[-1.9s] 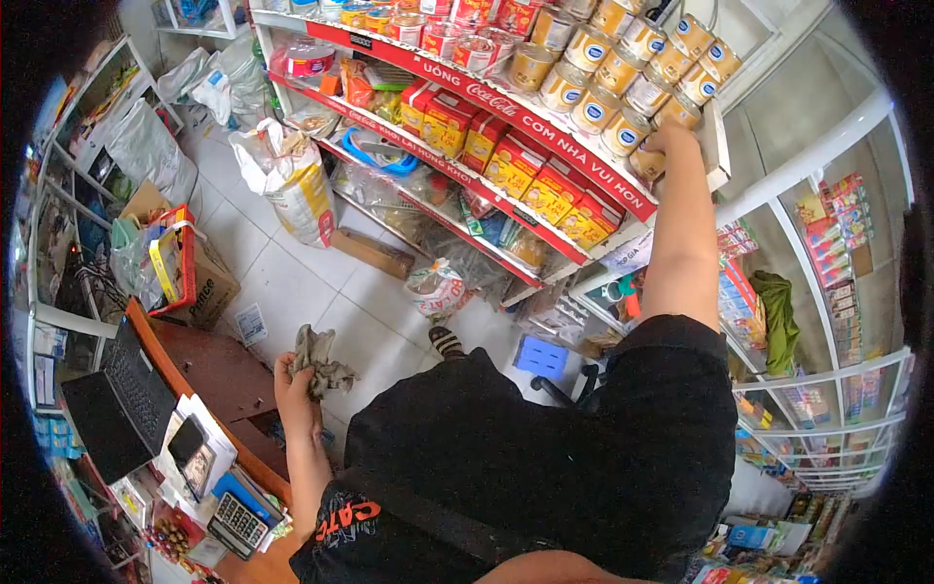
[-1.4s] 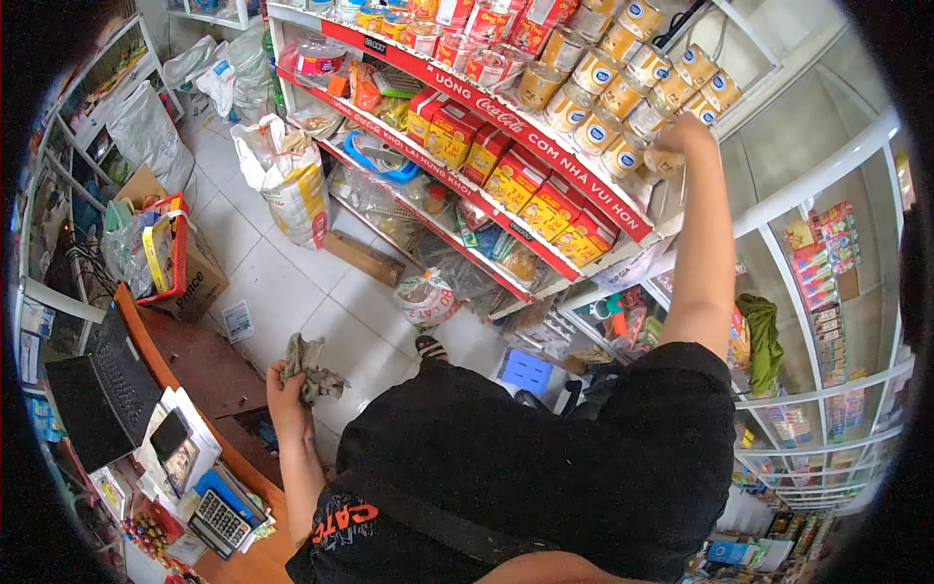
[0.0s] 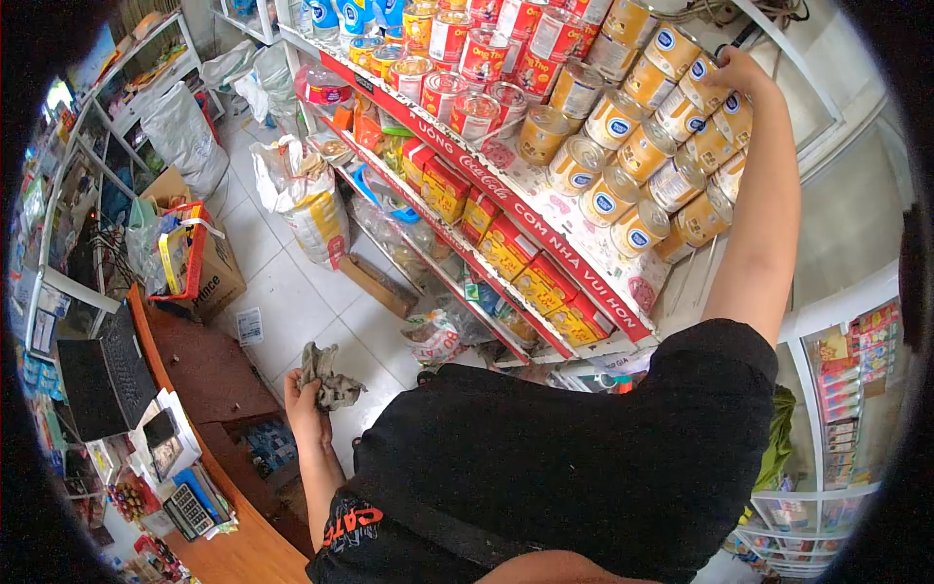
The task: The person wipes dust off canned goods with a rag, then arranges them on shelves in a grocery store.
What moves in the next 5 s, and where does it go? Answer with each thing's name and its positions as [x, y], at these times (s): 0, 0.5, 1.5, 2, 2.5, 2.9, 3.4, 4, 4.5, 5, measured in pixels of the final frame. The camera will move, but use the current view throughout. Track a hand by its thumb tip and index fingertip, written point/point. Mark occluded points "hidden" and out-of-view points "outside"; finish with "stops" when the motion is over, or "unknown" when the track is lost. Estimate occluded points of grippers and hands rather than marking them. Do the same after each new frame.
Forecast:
gray-green rag: [328, 378] [317, 379] [291, 419] [295, 420] [276, 445] [259, 391] [268, 420] [265, 399] [257, 409] [268, 402]
gold milk can: [578, 91] [578, 91] [573, 83] [303, 353] [229, 420] [227, 454] [245, 454] [267, 442] [290, 444] [263, 444]
left hand: [315, 382]/[306, 373] [304, 383]/[294, 373] [280, 415]/[278, 406] [300, 424]/[239, 378] [249, 446]/[203, 438] [232, 481]/[206, 453] [251, 480]/[219, 457] [255, 464]/[232, 431] [292, 473]/[230, 425] [231, 466]/[240, 427]
right hand: [707, 84]/[722, 65] [707, 40]/[720, 31] [575, 90]/[580, 70] [327, 384]/[324, 353] [274, 453]/[249, 416] [273, 409]/[253, 377] [281, 431]/[258, 412] [279, 420]/[257, 397] [266, 416]/[246, 404] [271, 423]/[259, 399]

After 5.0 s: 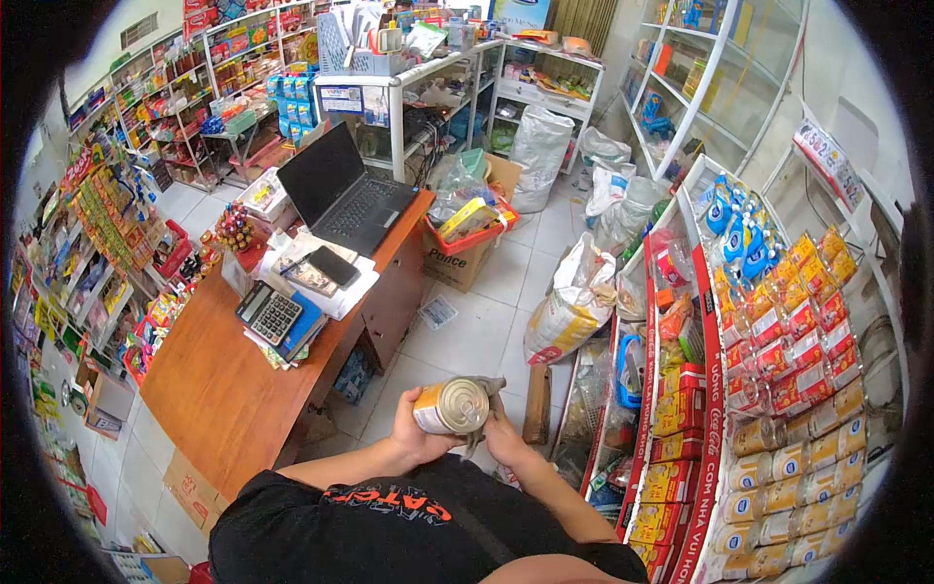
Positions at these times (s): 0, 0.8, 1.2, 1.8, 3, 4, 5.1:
gray-green rag: [490, 397] [459, 454] [461, 443] [482, 400] [447, 405] [450, 398] [447, 396]
gold milk can: [451, 407] [464, 421] [486, 410] [495, 422] [589, 425] [794, 421] [795, 423]
left hand: [419, 387]/[462, 384] [435, 380]/[477, 398] [468, 413]/[469, 409] [480, 424]/[474, 408] [457, 393]/[460, 383] [451, 381]/[455, 374] [449, 380]/[451, 374]
right hand: [478, 409]/[481, 386] [464, 454]/[472, 405] [478, 429]/[502, 391] [476, 438]/[512, 400] [583, 442]/[609, 407] [791, 427]/[812, 401] [733, 384]/[750, 374]

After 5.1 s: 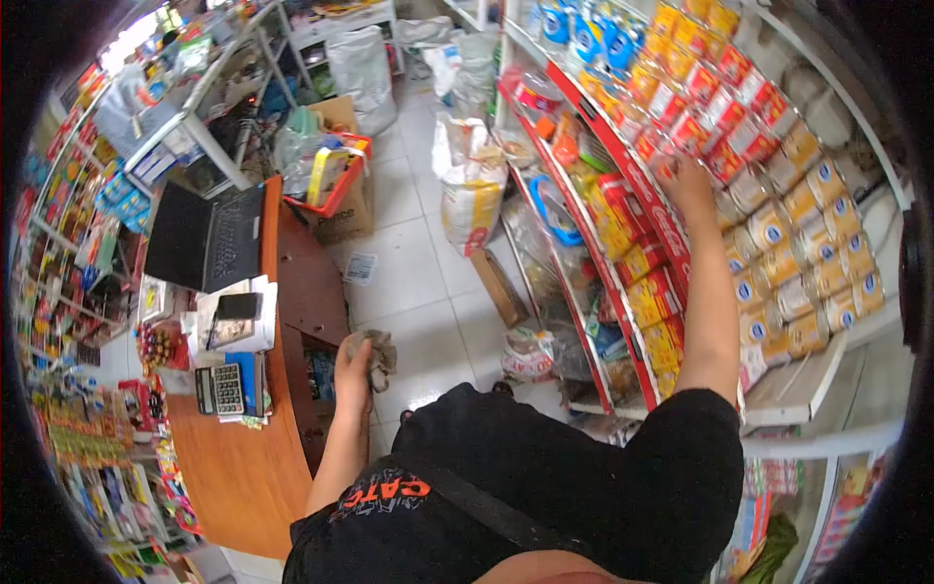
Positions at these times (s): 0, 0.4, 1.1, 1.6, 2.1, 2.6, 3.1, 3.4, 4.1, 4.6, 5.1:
gray-green rag: [376, 356] [378, 367] [374, 367] [389, 359] [429, 361] [465, 366] [517, 339] [539, 346] [533, 318] [584, 262] [599, 250]
red and white milk can: [668, 166] [672, 169] [714, 156] [708, 156] [717, 160] stops
red and white milk can: [648, 143] [648, 143] [648, 143] [648, 143] [652, 140] [650, 147] [641, 136] [506, 318] [460, 266] [539, 312] [544, 306]
left hand: [366, 342]/[367, 333] [367, 350]/[369, 340] [362, 351]/[364, 341] [380, 342]/[382, 336] [417, 345]/[416, 336] [452, 349]/[451, 342] [522, 322]/[492, 296] [536, 329]/[495, 290] [458, 291]/[490, 274] [534, 314]/[550, 278] [526, 307]/[561, 277]
right hand: [660, 176]/[674, 158] [663, 176]/[683, 153] [713, 148]/[729, 145] [707, 155]/[717, 150] [658, 138]/[657, 136] [653, 153]/[654, 132] [652, 150]/[659, 123] [564, 320]/[535, 278] [549, 324]/[533, 327] [586, 298]/[600, 249] [607, 281]/[609, 232]

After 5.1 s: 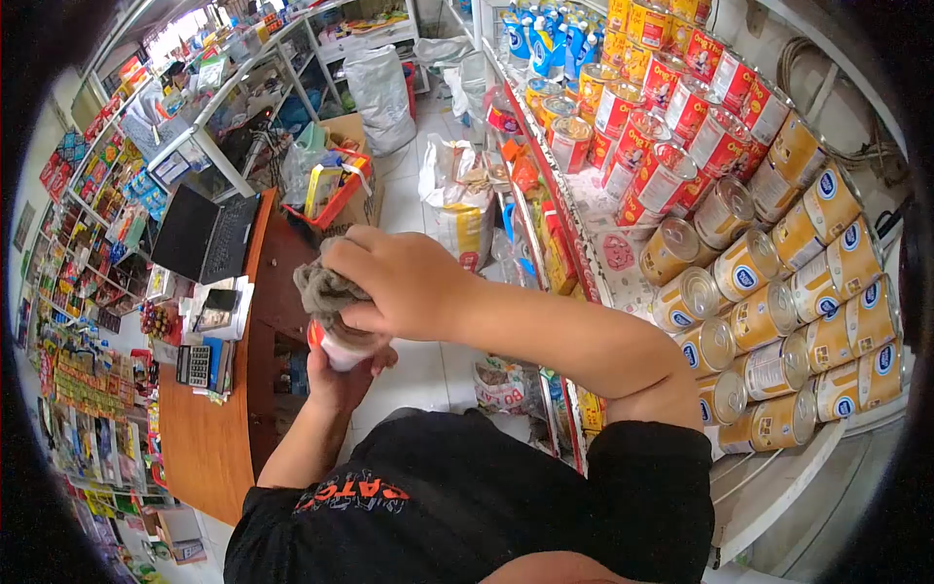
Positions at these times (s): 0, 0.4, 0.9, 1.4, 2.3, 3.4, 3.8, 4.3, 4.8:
gray-green rag: [325, 289] [321, 342] [330, 274] [313, 307] [327, 282] [406, 360] [400, 305] [381, 218] [328, 198]
red and white milk can: [344, 337] [352, 289] [318, 333] [364, 273] [348, 326] [371, 336] [542, 130] [560, 141] [545, 137]
orange-yellow milk can: [556, 114] [556, 114] [556, 114] [556, 114] [556, 114] [556, 114] [556, 114] [556, 114] [560, 95]
left hand: [296, 333]/[367, 312] [309, 322]/[350, 305] [256, 335]/[302, 284] [314, 306]/[368, 299] [303, 305]/[368, 314] [331, 313]/[374, 298] [391, 289]/[392, 285] [375, 205]/[377, 205] [324, 189]/[324, 189]
right hand: [350, 322]/[338, 272] [345, 353]/[332, 345] [342, 294]/[321, 274] [348, 338]/[323, 329] [349, 285]/[335, 245] [393, 340]/[346, 309] [530, 148]/[525, 132] [577, 163]/[578, 125] [531, 93]/[544, 72]

